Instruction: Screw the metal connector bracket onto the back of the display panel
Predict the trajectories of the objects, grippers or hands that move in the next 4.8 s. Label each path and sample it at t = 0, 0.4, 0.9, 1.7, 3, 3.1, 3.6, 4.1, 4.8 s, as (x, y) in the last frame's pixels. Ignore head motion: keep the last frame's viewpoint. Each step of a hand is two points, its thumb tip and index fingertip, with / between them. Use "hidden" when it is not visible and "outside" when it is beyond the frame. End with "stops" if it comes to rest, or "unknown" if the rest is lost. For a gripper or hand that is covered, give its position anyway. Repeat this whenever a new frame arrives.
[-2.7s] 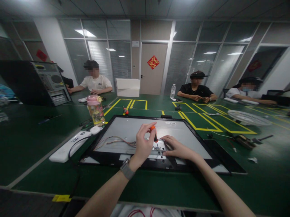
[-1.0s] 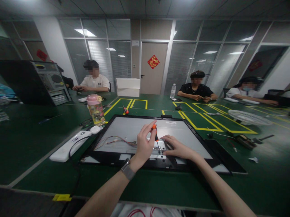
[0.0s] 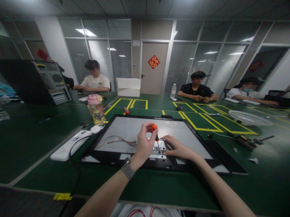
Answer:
left hand: (156, 130)/(154, 126) (156, 130)/(157, 125) (157, 131)/(159, 123) (153, 128)/(155, 126) (153, 129)/(155, 125) (153, 129)/(155, 125) (147, 126)/(152, 121) (150, 128)/(155, 124) (152, 128)/(154, 123)

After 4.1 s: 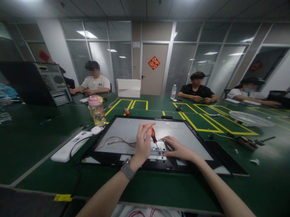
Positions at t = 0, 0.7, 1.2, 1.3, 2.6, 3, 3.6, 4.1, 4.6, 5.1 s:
left hand: (150, 128)/(155, 125) (152, 128)/(154, 124) (150, 128)/(154, 122) (151, 128)/(154, 122) (152, 131)/(154, 126) (155, 132)/(155, 126) (153, 131)/(157, 126) (154, 131)/(155, 127) (156, 134)/(160, 132) (152, 131)/(158, 128)

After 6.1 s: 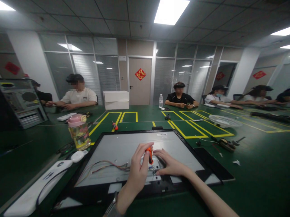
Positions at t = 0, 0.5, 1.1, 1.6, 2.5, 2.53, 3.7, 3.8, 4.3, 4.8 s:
left hand: (149, 152)/(154, 144) (148, 150)/(153, 146) (149, 150)/(153, 146) (150, 150)/(154, 146) (146, 145)/(151, 140) (147, 145)/(152, 140) (144, 152)/(147, 146) (142, 151)/(146, 144) (142, 150)/(144, 143) (145, 153)/(147, 145)

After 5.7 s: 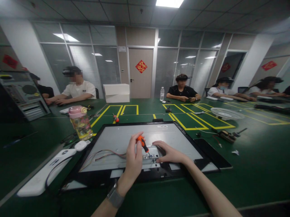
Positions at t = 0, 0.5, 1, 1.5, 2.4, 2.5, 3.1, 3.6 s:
orange and black screwdriver: (145, 146) (146, 147) (146, 146) (145, 146) (144, 146) (144, 148) (147, 147) (133, 143)
left hand: (139, 141)/(143, 134) (143, 141)/(145, 137) (139, 140)/(144, 132) (141, 140)/(144, 132) (143, 140)/(144, 132) (145, 141)/(145, 135) (146, 142)/(145, 132) (134, 136)/(131, 129)

